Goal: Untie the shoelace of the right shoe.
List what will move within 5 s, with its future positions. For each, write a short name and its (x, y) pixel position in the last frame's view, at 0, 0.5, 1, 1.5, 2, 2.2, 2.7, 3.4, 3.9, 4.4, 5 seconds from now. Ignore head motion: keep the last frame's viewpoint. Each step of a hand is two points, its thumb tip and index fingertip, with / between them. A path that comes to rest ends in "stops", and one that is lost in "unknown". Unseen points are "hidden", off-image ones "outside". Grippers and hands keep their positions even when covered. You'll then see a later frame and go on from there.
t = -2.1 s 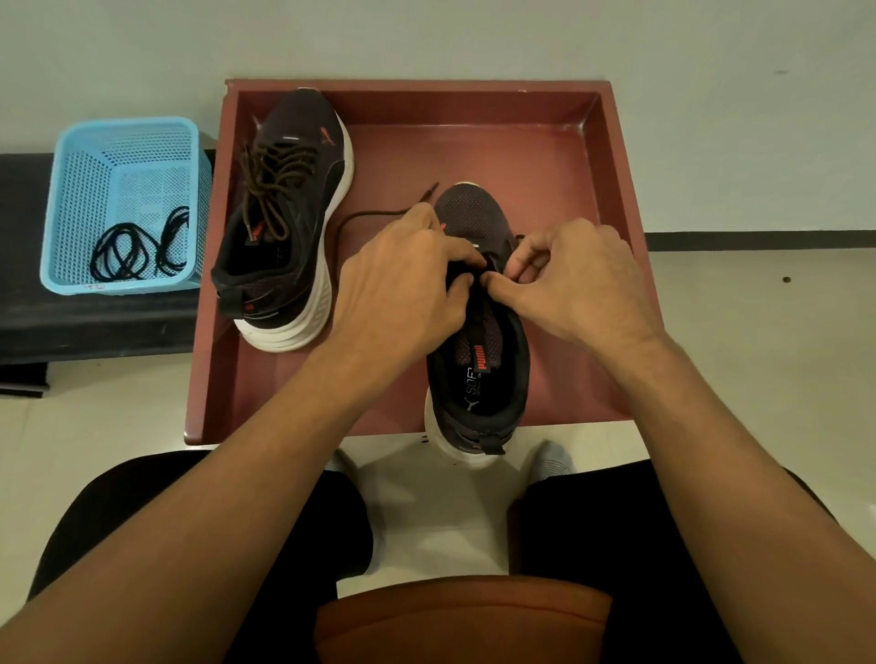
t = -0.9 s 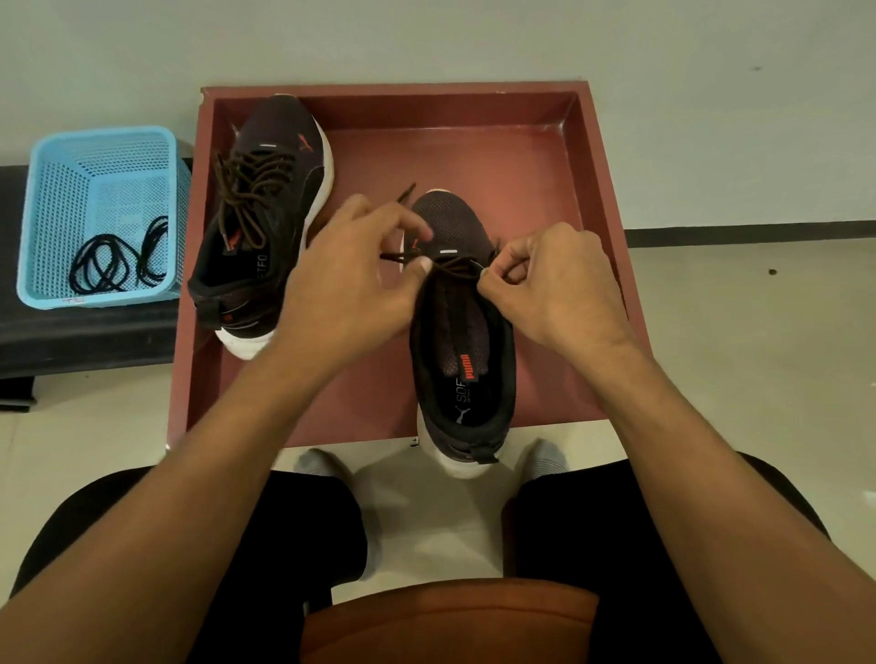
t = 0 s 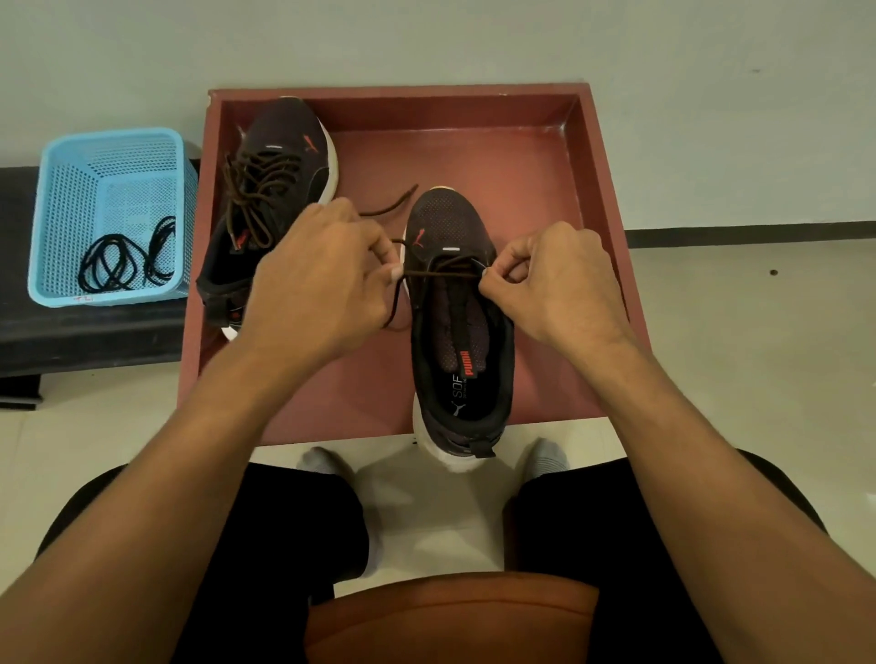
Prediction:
dark sneaker with white sole: (458, 329) (470, 332) (460, 330) (475, 333) (459, 326) (461, 327) (469, 330) (479, 332) (472, 339) stops
brown shoelace: (435, 271) (478, 265) (437, 269) (483, 269) (443, 263) (418, 258) (479, 268) (484, 266) (338, 242) (350, 246) (344, 239)
left hand: (387, 256)/(383, 262) (475, 279)/(467, 255) (394, 261)/(387, 261) (480, 281)/(473, 261) (411, 248)/(407, 248) (385, 247)/(378, 239) (476, 278)/(477, 262) (478, 282)/(477, 264) (461, 292)/(463, 282) stops
right hand: (489, 273)/(494, 282) (481, 271)/(487, 278) (485, 270)/(490, 280) (489, 270)/(496, 278) (490, 270)/(495, 280) (494, 272)/(497, 280) (489, 273)/(495, 281) (489, 275)/(499, 287) (473, 280)/(489, 292) (467, 276)/(486, 287) (482, 278)/(483, 286)

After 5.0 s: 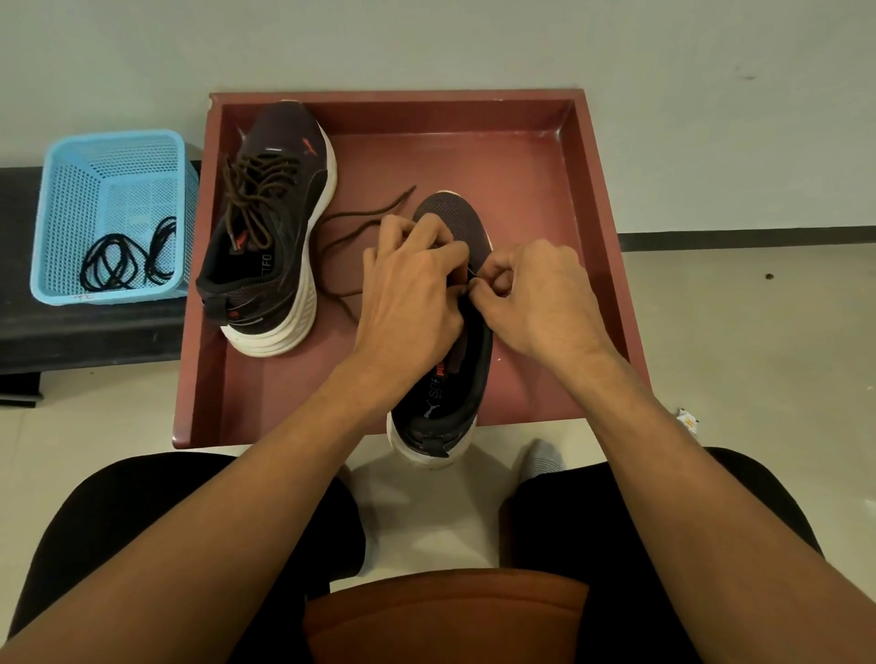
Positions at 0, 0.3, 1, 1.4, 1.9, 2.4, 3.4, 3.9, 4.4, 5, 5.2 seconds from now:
brown shoelace: (341, 241) (342, 238) (340, 237) (339, 241) (345, 245) (420, 262) (422, 259) (460, 258) (423, 250) (456, 260) (453, 261)
left hand: (451, 290)/(455, 283) (455, 287)/(455, 286) (460, 281)/(459, 273) (457, 292)/(456, 292) (463, 302)/(459, 302) (409, 214)/(405, 212) (431, 268)/(428, 283) (429, 264)/(421, 284) (436, 261)/(427, 281) (439, 263)/(432, 276) (439, 263)/(433, 275)
right hand: (476, 280)/(477, 288) (475, 278)/(482, 293) (474, 279)/(475, 277) (475, 280)/(476, 278) (498, 270)/(494, 271) (490, 271)/(493, 271) (435, 276)/(438, 266) (515, 239)/(513, 226) (443, 266)/(454, 264) (471, 252)/(470, 234) (437, 275)/(446, 254)

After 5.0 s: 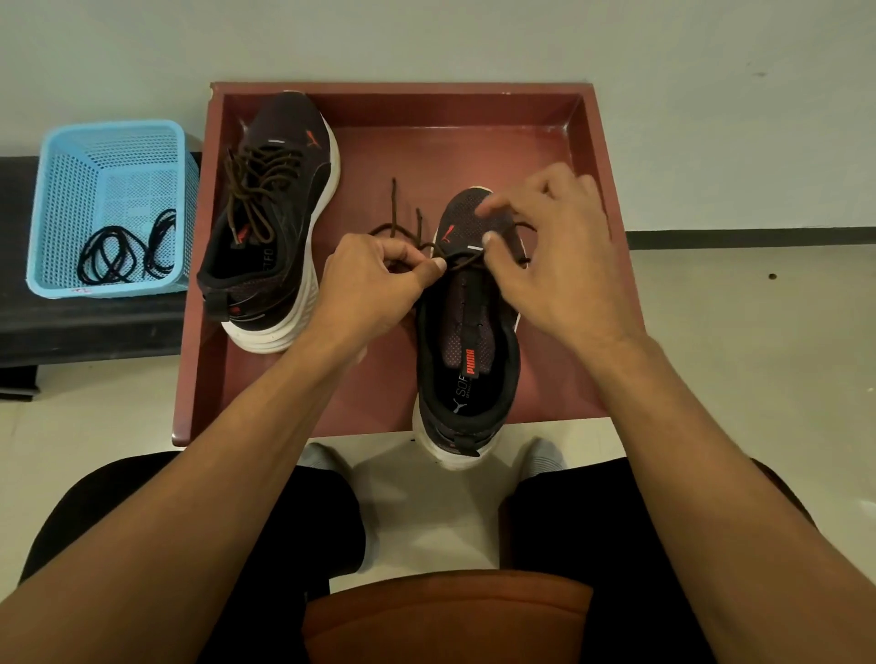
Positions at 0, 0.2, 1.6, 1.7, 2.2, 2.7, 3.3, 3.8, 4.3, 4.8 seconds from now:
brown shoelace: (463, 256) (460, 257) (456, 256) (484, 251) (438, 255) (436, 251) (471, 239) (458, 246) (465, 244) (454, 252)
left hand: (445, 259)/(437, 272) (445, 259)/(439, 271) (443, 257)/(434, 268) (440, 258)/(432, 267) (445, 257)/(437, 269) (437, 255)/(432, 268) (442, 255)/(431, 255) (446, 253)/(432, 257) (432, 256)/(428, 266) (440, 257)/(435, 263)
right hand: (478, 248)/(478, 230) (443, 271)/(452, 250) (478, 251)/(490, 250) (517, 237)/(531, 240) (446, 275)/(455, 259) (445, 262)/(449, 261) (487, 235)/(509, 237) (451, 253)/(451, 241) (484, 235)/(487, 246) (453, 257)/(459, 242)

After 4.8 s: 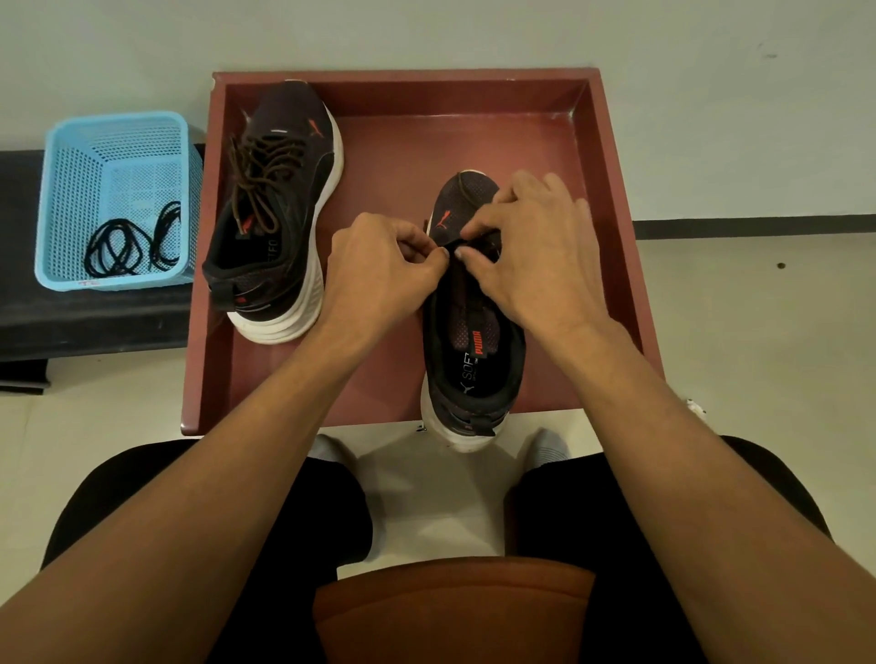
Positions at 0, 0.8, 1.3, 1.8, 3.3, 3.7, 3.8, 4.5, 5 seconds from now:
brown shoelace: (458, 241) (454, 242) (528, 232) (460, 246) (513, 247) (452, 251) (452, 251) (516, 237) (505, 222)
left hand: (445, 246)/(440, 253) (440, 246)/(443, 252) (437, 249)/(442, 257) (439, 248)/(443, 253) (435, 251)/(438, 257) (440, 247)/(441, 248) (441, 247)/(441, 248) (442, 253)/(441, 257) (443, 260)/(471, 243)
right hand: (457, 246)/(464, 231) (458, 244)/(468, 222) (599, 204)/(597, 210) (464, 241)/(475, 236) (525, 216)/(528, 199) (453, 247)/(461, 239) (450, 247)/(461, 241) (524, 191)/(535, 174) (471, 281)/(501, 289)

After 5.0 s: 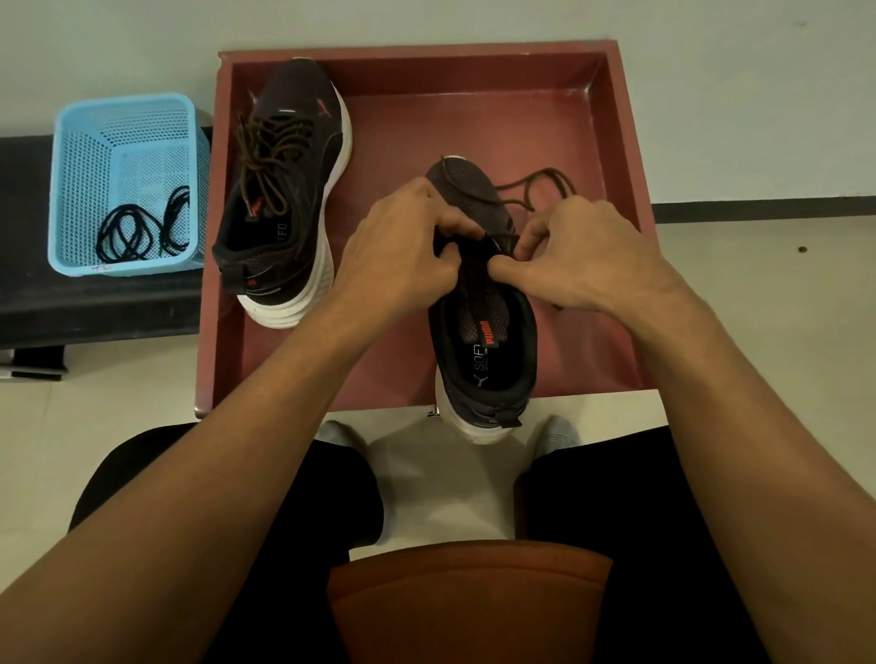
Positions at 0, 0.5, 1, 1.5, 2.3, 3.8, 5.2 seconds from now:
brown shoelace: (519, 201) (503, 199) (462, 191) (490, 225) (459, 196) (499, 164) (520, 185)
left hand: (455, 242)/(483, 224) (489, 229)/(476, 233) (387, 138)/(381, 171) (487, 226)/(486, 212) (418, 212)/(405, 212) (484, 236)/(480, 231) (483, 236)/(472, 228)
right hand: (484, 263)/(515, 270) (494, 241)/(503, 254) (500, 240)/(510, 252) (491, 233)/(509, 236) (497, 229)/(504, 234) (497, 235)/(501, 240) (493, 233)/(497, 239)

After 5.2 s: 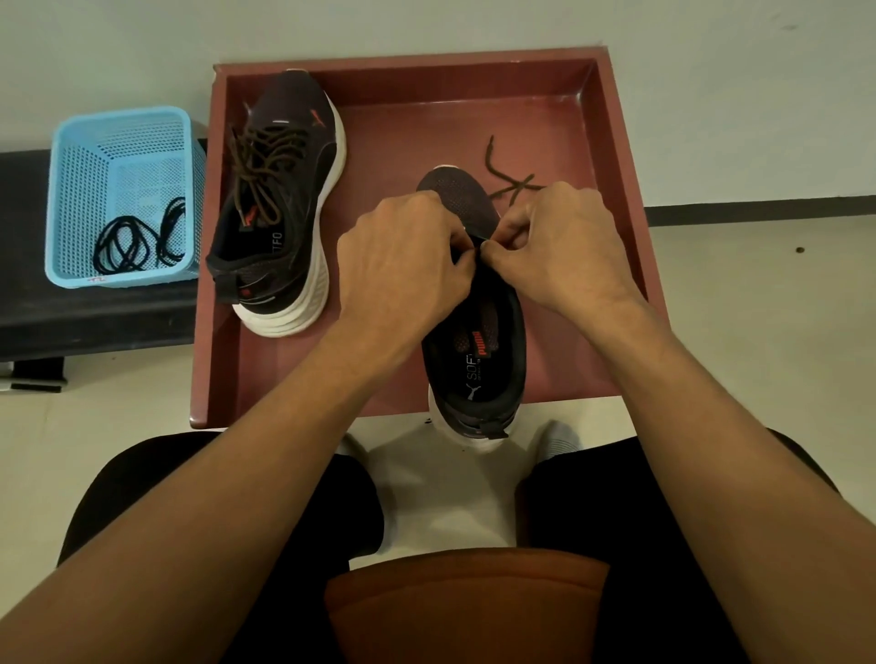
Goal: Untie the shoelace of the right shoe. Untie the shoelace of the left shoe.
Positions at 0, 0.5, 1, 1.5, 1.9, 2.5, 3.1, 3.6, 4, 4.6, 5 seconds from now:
brown shoelace: (512, 190) (512, 189) (407, 235) (511, 195) (511, 193) (495, 174) (571, 150) (599, 83) (690, 21) (561, 125) (539, 139)
left hand: (476, 242)/(465, 234) (475, 250)/(462, 250) (433, 229)/(416, 218) (455, 235)/(434, 220) (427, 255)/(416, 258) (407, 205)/(403, 212) (583, 132)/(575, 128) outside outside (492, 107)/(498, 111) (496, 111)/(497, 99)
right hand: (486, 239)/(490, 245) (485, 241)/(489, 247) (498, 234)/(505, 239) (488, 249)/(501, 258) (509, 198)/(517, 218) (514, 194)/(517, 197) (623, 81)/(618, 76) (639, 81)/(688, 44) (583, 92)/(708, 17) (580, 106)/(569, 92) (572, 125)/(549, 107)

